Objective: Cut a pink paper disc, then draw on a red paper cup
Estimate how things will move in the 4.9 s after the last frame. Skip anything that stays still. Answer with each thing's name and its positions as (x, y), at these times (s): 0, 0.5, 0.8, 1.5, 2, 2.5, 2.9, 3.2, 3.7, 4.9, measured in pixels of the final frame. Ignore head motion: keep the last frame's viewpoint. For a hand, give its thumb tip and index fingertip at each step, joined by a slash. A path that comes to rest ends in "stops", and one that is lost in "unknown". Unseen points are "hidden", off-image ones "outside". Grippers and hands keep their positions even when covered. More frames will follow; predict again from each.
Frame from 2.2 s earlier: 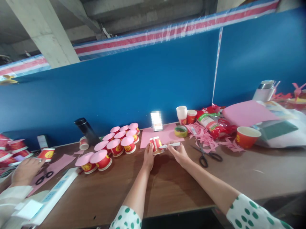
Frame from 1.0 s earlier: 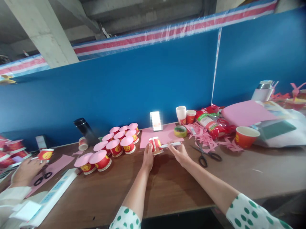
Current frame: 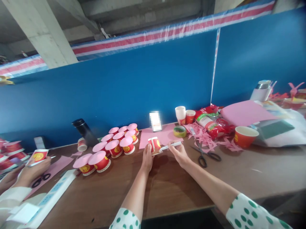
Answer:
white marker pen: (171, 146) (171, 146) (171, 147) (166, 152) (166, 152) (165, 153) (166, 153) (166, 153) (166, 153) (169, 150)
right hand: (169, 144)/(169, 147) (168, 146)/(165, 144) (168, 147)/(166, 146) (164, 153)/(161, 149) (164, 152)/(160, 149) (164, 154)/(159, 150) (164, 153)/(160, 150) (164, 153)/(160, 150) (164, 153)/(160, 150) (166, 149)/(164, 149)

